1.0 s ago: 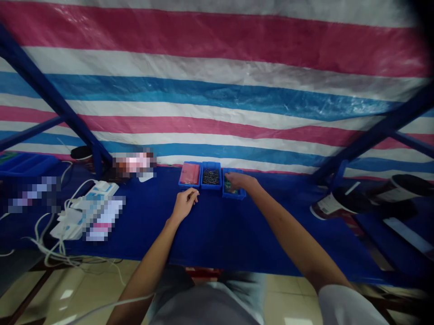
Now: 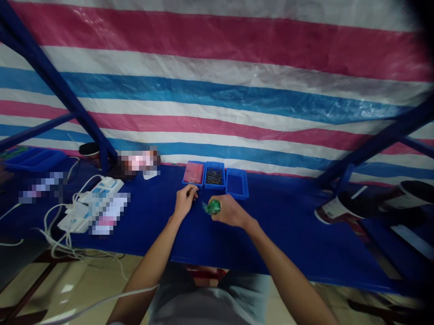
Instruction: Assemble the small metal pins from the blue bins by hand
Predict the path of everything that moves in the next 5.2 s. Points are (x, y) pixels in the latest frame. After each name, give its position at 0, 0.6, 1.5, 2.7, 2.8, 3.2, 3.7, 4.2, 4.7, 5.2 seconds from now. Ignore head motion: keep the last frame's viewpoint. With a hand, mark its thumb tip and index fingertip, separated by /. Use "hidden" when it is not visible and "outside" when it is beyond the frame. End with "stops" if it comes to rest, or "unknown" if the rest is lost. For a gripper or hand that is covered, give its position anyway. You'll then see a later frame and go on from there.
bunch of green packets: (212, 208) (206, 208) (208, 213) (205, 212) stops
left hand: (197, 187)/(199, 191) (198, 188)/(200, 191) (213, 205)/(215, 204) (205, 194)/(199, 204) (204, 194)/(199, 205) (202, 193)/(198, 204) (203, 193)/(198, 206) (205, 194)/(201, 204) (202, 193)/(205, 192) (202, 194)/(204, 189)
right hand: (215, 214)/(211, 210) (206, 216)/(209, 189) (222, 232)/(218, 234) (206, 197)/(207, 205) (206, 197)/(207, 205) (206, 198)/(209, 207) (204, 200)/(207, 208) (206, 198)/(208, 207) (208, 197)/(205, 193) (212, 197)/(207, 189)

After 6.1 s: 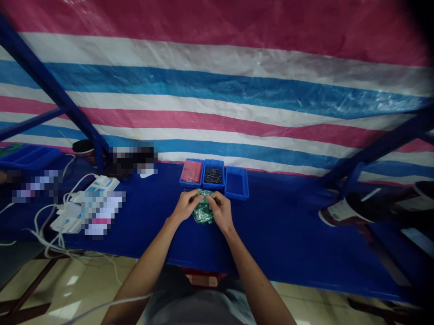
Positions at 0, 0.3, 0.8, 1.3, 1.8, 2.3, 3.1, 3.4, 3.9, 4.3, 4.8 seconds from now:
small clear bag with green part: (205, 195) (204, 195) (203, 193) (202, 193) (203, 193) (233, 177) (232, 174) stops
small clear bag with green part: hidden hidden hidden hidden hidden (218, 203) (218, 203) (218, 203) (218, 203) (217, 201) (203, 193)
left hand: (203, 196)/(197, 204) (202, 195)/(195, 206) (202, 195)/(192, 204) (201, 194)/(195, 204) (201, 194)/(198, 204) (196, 189)/(197, 199) (196, 188)/(197, 199) (195, 188)/(197, 198) (193, 187)/(195, 197) (196, 189)/(198, 197) (200, 194)/(195, 203)
right hand: (208, 196)/(211, 206) (204, 197)/(205, 205) (203, 199)/(206, 206) (206, 196)/(209, 207) (202, 197)/(208, 206) (236, 179)/(234, 185) (235, 172)/(237, 173) (234, 169)/(236, 171) (220, 199)/(227, 201) (217, 202)/(224, 202) (201, 196)/(203, 196)

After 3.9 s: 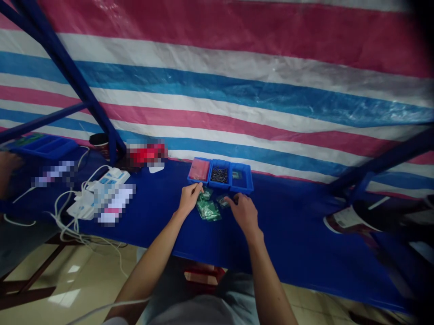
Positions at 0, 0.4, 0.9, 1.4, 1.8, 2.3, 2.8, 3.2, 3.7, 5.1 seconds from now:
small clear bag with green part: (223, 201) (223, 199) (210, 190) stops
left hand: (202, 184)/(203, 193) (204, 186)/(205, 194) stops
right hand: (226, 197)/(233, 200) (223, 200)/(231, 200) (209, 193)/(210, 193) (210, 193)/(214, 201) (209, 194)/(211, 201) (207, 196)/(205, 197) (209, 194)/(211, 204) stops

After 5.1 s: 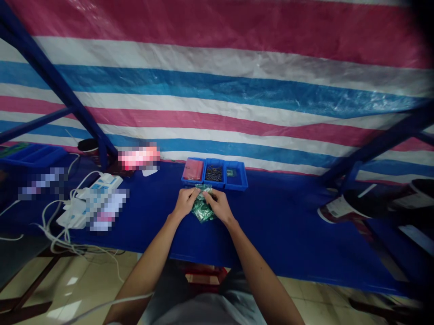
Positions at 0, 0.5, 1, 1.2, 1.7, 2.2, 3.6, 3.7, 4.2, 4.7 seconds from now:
left hand: (199, 189)/(193, 201) (203, 192)/(198, 200) (204, 193)/(198, 200) (203, 192)/(197, 201) (204, 194)/(198, 200) (202, 192)/(198, 199) (203, 193)/(198, 200) (203, 192)/(199, 200) (204, 191)/(200, 199) (205, 191)/(204, 198)

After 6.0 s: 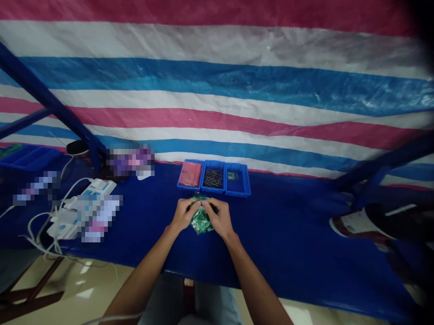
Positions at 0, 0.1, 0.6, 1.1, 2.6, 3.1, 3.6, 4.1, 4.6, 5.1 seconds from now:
right hand: (203, 203)/(205, 212) (203, 202)/(205, 212) (203, 203)/(206, 214) (202, 204)/(207, 216) (198, 206)/(201, 210) (198, 207)/(198, 208) (197, 209)/(199, 210) (198, 208)/(198, 208) (199, 207)/(202, 213) (204, 203)/(209, 210)

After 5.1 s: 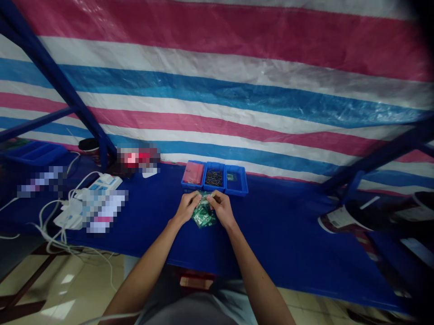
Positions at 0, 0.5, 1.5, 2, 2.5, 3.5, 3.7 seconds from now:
small clear bag with green part: (205, 197) (206, 197) (203, 196) (206, 196) (236, 174) (232, 179) (231, 179)
right hand: (207, 196)/(211, 204) (207, 196)/(207, 200) (206, 195)/(208, 200) (209, 194)/(209, 192) (242, 171)/(243, 172) (234, 177)/(236, 179) (235, 177)/(236, 178)

